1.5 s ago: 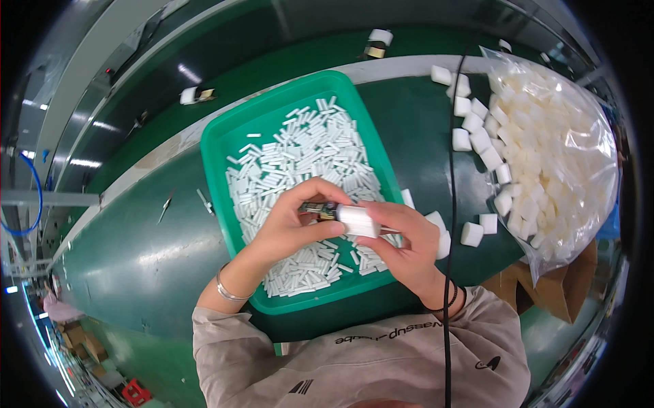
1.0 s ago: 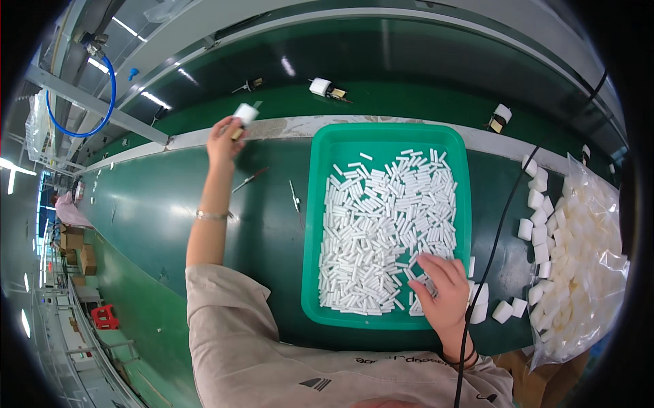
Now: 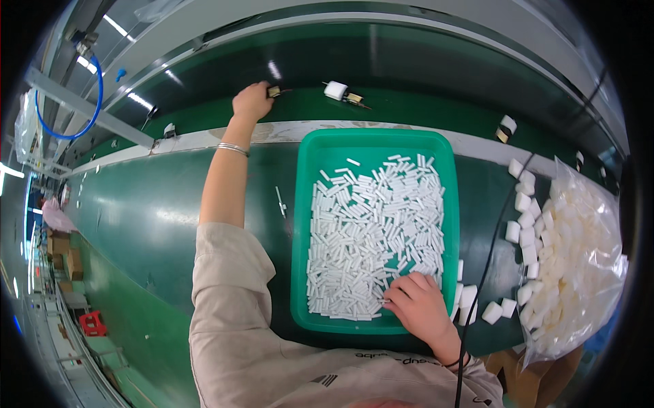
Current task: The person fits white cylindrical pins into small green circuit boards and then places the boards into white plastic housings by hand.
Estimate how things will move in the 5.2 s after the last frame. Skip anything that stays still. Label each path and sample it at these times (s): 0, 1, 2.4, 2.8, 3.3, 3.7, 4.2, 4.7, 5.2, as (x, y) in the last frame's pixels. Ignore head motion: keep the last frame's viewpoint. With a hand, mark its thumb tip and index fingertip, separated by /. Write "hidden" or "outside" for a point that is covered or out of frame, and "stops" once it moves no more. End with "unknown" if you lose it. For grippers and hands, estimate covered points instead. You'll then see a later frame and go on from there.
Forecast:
small green circuit board module: (273, 92) (444, 256) (415, 260) (413, 266) (420, 271) (419, 257) (414, 247) (409, 254) (407, 264)
white foam sleeve: (513, 232) (513, 232) (513, 232) (513, 232) (513, 232) (513, 229) (508, 240) (453, 264) (442, 272)
left hand: (269, 99)/(268, 89) (414, 262)/(418, 220) (415, 276)/(416, 246) (410, 285)/(418, 260) (415, 301)/(425, 248) (411, 273)/(419, 232) (412, 261)/(415, 237) (405, 269)/(408, 241) (409, 280)/(416, 251)
right hand: (391, 307)/(391, 297) (434, 280)/(438, 269) (444, 273)/(452, 263) (441, 278)/(447, 269) (425, 297)/(436, 288) (507, 231)/(517, 225) (512, 247)/(510, 234) (447, 272)/(460, 241) (431, 282)/(456, 254)

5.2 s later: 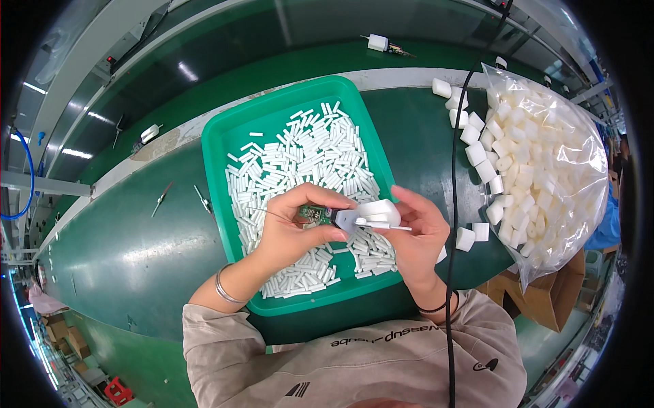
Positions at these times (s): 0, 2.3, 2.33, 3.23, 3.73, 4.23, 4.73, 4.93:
small green circuit board module: (325, 216) (109, 156) (111, 150) (133, 132) stops
small green circuit board module: (119, 126) (119, 126) (119, 126) (190, 82) (303, 166) (296, 178) (322, 219) (324, 222)
white foam sleeve: (378, 214) (111, 146) (112, 144) (123, 135) stops
left hand: (344, 234)/(339, 200) (107, 147)/(103, 154) (108, 144)/(102, 154) (198, 83)/(197, 68) (311, 180)/(319, 160) (306, 191)/(313, 166) (342, 236)/(340, 202) (345, 239)/(348, 212)
right hand: (375, 229)/(391, 191) (356, 246)/(352, 221) (355, 249)/(351, 222) (356, 255)/(352, 239) (359, 233)/(368, 218) (374, 225)/(387, 203) (368, 224)/(367, 204) (372, 224)/(367, 209)

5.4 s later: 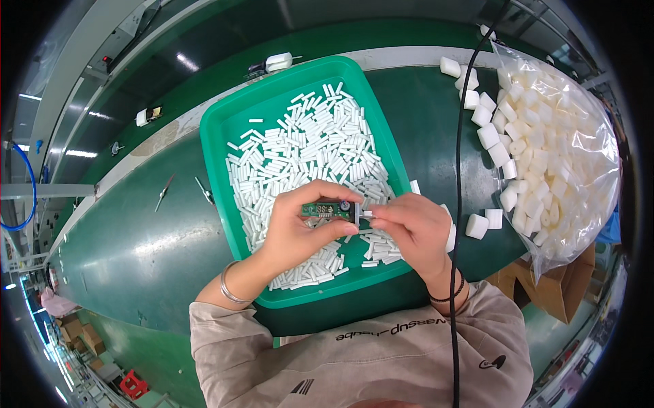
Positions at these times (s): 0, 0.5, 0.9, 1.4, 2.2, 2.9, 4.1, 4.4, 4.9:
small green circuit board module: (331, 210) (327, 202) (326, 199) (314, 198) (325, 210) (316, 221) (122, 143) stops
small green circuit board module: (115, 149) (115, 149) (115, 149) (115, 149) (115, 149) (115, 149) (162, 93) (280, 108) (325, 169)
white foam sleeve: (442, 217) (442, 217) (447, 179) (373, 199) (367, 215) (346, 221) (112, 144) stops
left hand: (354, 231)/(355, 203) (349, 222)/(348, 192) (347, 218)/(346, 189) (337, 218)/(329, 184) (354, 234)/(340, 183) (350, 231)/(356, 205) (179, 92)/(162, 88) (318, 146)/(294, 107) (344, 197)/(329, 156)
right hand: (374, 224)/(379, 206) (450, 222)/(450, 194) (450, 191)/(453, 175) (376, 211)/(379, 188) (364, 238)/(387, 211) (369, 233)/(401, 189) (362, 251)/(361, 244) (369, 241)/(368, 227) (363, 230)/(364, 216)

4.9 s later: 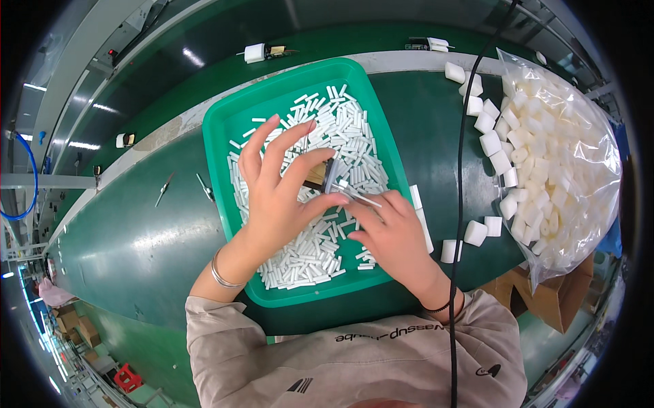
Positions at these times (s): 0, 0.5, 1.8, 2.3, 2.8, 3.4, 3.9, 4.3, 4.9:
small green circuit board module: (320, 174) (313, 179) (330, 202) (333, 214) (310, 184) (309, 194) (322, 216) (317, 216) (129, 149)
white foam sleeve: (475, 233) (475, 233) (475, 233) (475, 233) (471, 227) (370, 210) (373, 229) (365, 221) (124, 133)
left hand: (342, 200)/(328, 159) (340, 201)/(325, 161) (353, 230)/(360, 208) (361, 248)/(273, 130) (328, 207)/(313, 160) (334, 216)/(319, 181) (350, 243)/(351, 209) (348, 232)/(351, 205) (120, 141)/(118, 143)
right hand: (360, 233)/(361, 219) (374, 220)/(379, 206) (378, 215)/(380, 207) (373, 233)/(380, 218) (475, 237)/(474, 209) (366, 222)/(379, 192) (359, 257)/(389, 220) (363, 239)/(392, 225) (365, 232)/(365, 208)

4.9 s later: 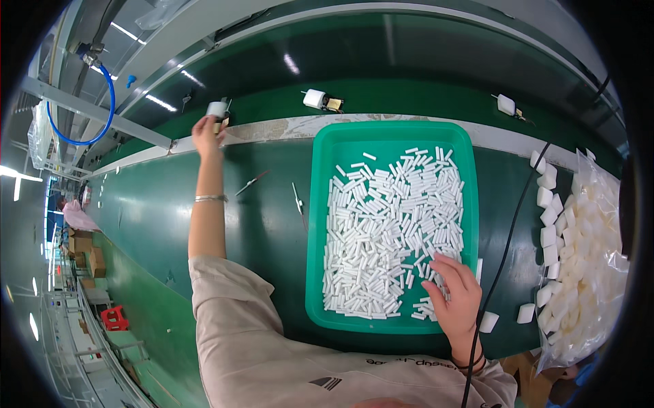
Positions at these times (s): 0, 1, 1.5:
small green circuit board module: (187, 100) (319, 111) (411, 259)
white foam sleeve: (217, 109) (214, 125) (214, 125)
left hand: (213, 115)/(209, 116) (318, 113)/(317, 87) (406, 274)/(408, 238)
right hand: (429, 285)/(437, 265) (410, 301)/(415, 289) (445, 275)/(453, 264)

